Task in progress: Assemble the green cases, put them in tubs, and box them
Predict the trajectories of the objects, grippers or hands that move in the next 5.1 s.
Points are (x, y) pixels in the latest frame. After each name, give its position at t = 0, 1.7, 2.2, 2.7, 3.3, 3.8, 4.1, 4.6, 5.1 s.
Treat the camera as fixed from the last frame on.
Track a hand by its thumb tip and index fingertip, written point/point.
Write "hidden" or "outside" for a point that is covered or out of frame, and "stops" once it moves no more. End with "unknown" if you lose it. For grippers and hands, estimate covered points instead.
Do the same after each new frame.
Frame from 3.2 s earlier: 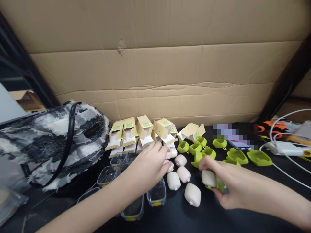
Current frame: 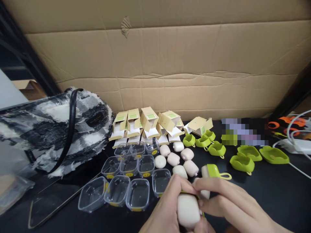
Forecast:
pale pink pod: (188, 210) (201, 156) stops
green silicone case: (193, 196) (208, 155) stops
pale pink pod: (165, 150) (165, 150) (165, 151) (169, 140) (188, 158) (193, 165) (194, 167) (200, 177) (177, 173)
green silicone case: (189, 140) (189, 140) (188, 140) (202, 129) (201, 171) (209, 175) (211, 177) (213, 191) (176, 163)
right hand: (205, 214)/(207, 222) (200, 152)/(198, 149) (187, 138)/(186, 132) (196, 137)/(202, 122) (187, 175)/(192, 156) (189, 178)/(185, 151) (191, 182)/(187, 156) (187, 190)/(198, 167) (191, 177)/(189, 172)

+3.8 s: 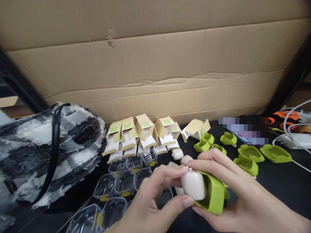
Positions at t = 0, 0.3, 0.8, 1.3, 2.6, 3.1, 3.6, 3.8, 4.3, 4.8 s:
pale pink pod: (193, 184) (195, 187) (203, 197) (178, 194) (186, 212) (181, 207) (184, 211) (185, 208) (183, 212) outside
green silicone case: (213, 194) (215, 198) (221, 217) (173, 186) (171, 220) (167, 214) (170, 221) (172, 207) (176, 198) (181, 219)
left hand: (191, 197)/(190, 176) (196, 201)/(186, 181) (196, 201)/(198, 180) (192, 198)/(186, 178) (202, 231)/(196, 210) (205, 227)/(184, 204) outside/(187, 204) outside/(186, 190) outside/(194, 178) outside/(201, 216)
right hand: (191, 195)/(183, 167) (194, 201)/(186, 173) (191, 211)/(199, 185) (193, 197)/(190, 194) (200, 214)/(198, 221) (197, 209)/(195, 210) (203, 214)/(200, 224) (203, 213)/(203, 221) (205, 210)/(191, 199) (200, 223)/(184, 218)

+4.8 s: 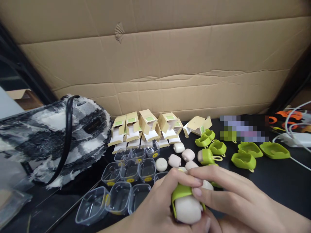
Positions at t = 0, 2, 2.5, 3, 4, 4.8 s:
pale pink pod: (188, 209) (186, 185) (185, 182) (187, 195) (200, 188) (227, 168)
green silicone case: (182, 193) (173, 187) (171, 181) (176, 192) (184, 188) (192, 171)
left hand: (209, 225)/(199, 194) (210, 217)/(190, 172) (204, 207)/(192, 173) (197, 211)/(197, 192) (202, 217)/(190, 181) (199, 192)/(191, 155)

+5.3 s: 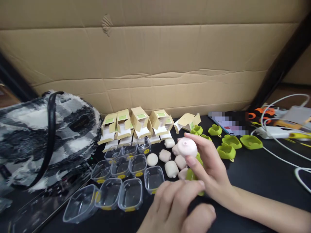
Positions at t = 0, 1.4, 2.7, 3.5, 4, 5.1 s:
pale pink pod: (187, 148) (196, 164) (185, 194) (176, 200) (174, 186) (179, 135)
green silicone case: (192, 176) (178, 174) (171, 191) (170, 183) (168, 172) (184, 134)
left hand: (196, 210)/(204, 198) (174, 165)/(182, 161) (171, 189)/(170, 186) (203, 220)/(181, 185) (202, 212)/(179, 172) outside
right hand: (185, 158)/(186, 137) (195, 180)/(197, 148) (178, 198)/(168, 187) (184, 201)/(182, 198) (182, 207)/(176, 174) (173, 137)/(172, 131)

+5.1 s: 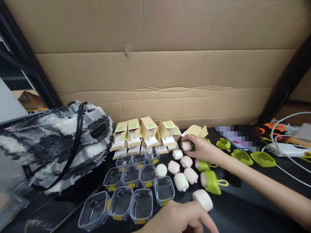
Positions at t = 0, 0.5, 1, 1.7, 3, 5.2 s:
green silicone case: (192, 145) (185, 149) (189, 153) stops
white pod: (177, 154) (177, 154) (177, 154) (180, 152) (188, 186) (180, 204)
green silicone case: (200, 149) (200, 149) (200, 149) (203, 140) (207, 194) (178, 195)
right hand: (182, 148)/(180, 141) (182, 151)/(180, 145) (208, 140)/(203, 142) (203, 145)/(199, 141) (192, 202)/(186, 168) (187, 211)/(198, 212)

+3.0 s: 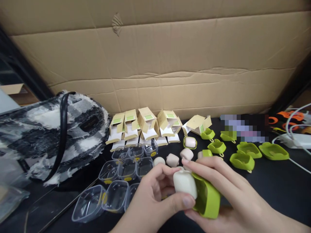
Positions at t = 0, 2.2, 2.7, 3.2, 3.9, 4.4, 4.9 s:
white pod: (185, 184) (177, 202) (181, 207) (178, 199) (191, 205) (202, 130) (196, 140)
green silicone case: (207, 196) (174, 193) (175, 190) (166, 191) (178, 190) (210, 130) (202, 138)
right hand: (189, 202)/(184, 165) (184, 210)/(196, 213) (196, 200)/(194, 203) (192, 199)/(186, 196) (187, 219)/(188, 194) (200, 135)/(200, 124) (195, 139)/(193, 134)

